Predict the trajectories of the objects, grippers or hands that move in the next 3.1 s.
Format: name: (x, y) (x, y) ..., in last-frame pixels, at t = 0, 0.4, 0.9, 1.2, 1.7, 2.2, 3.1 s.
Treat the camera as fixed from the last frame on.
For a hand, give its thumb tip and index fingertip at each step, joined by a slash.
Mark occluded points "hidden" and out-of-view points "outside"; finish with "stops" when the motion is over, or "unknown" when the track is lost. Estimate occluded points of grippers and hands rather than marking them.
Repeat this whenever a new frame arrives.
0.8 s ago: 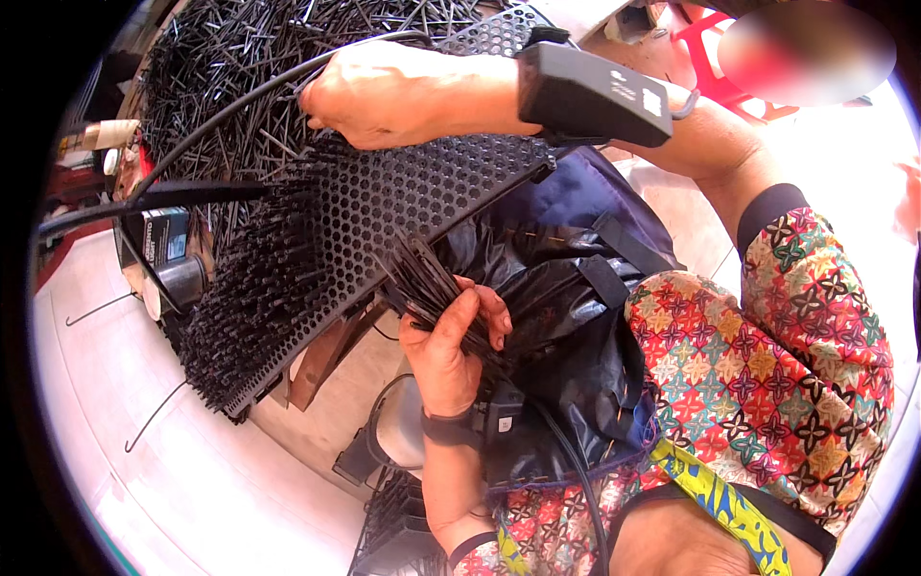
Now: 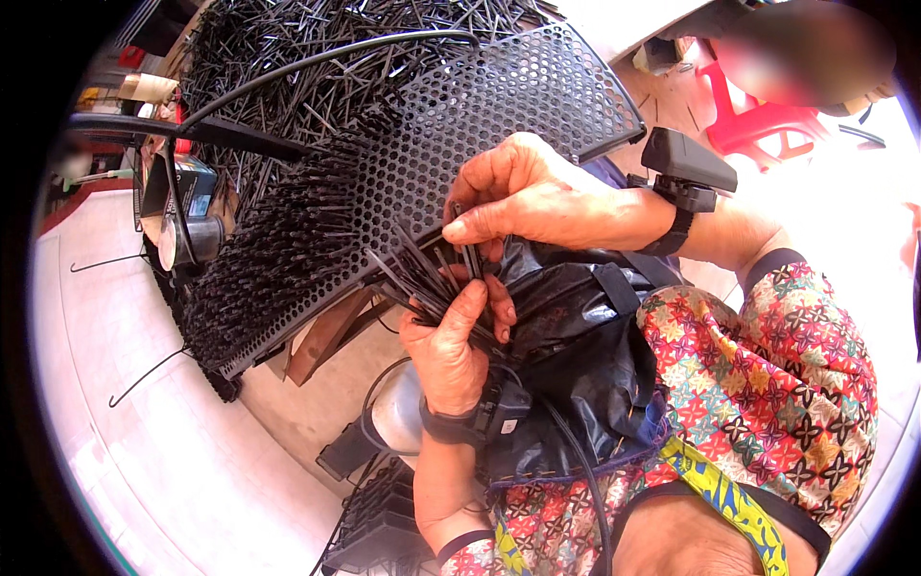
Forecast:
small bunch of black plastic sticks: (472, 256) (469, 241) (390, 124) (392, 116) (398, 102) (389, 113) hidden
left hand: (475, 282)/(474, 270) (475, 284)/(471, 276) (462, 284)/(462, 277) stops
right hand: (453, 233)/(456, 227) (455, 194)/(460, 196) (402, 96)/(395, 85) (391, 89)/(383, 77) (405, 83)/(389, 68) (391, 101)/(376, 90) (415, 186)/(386, 171)

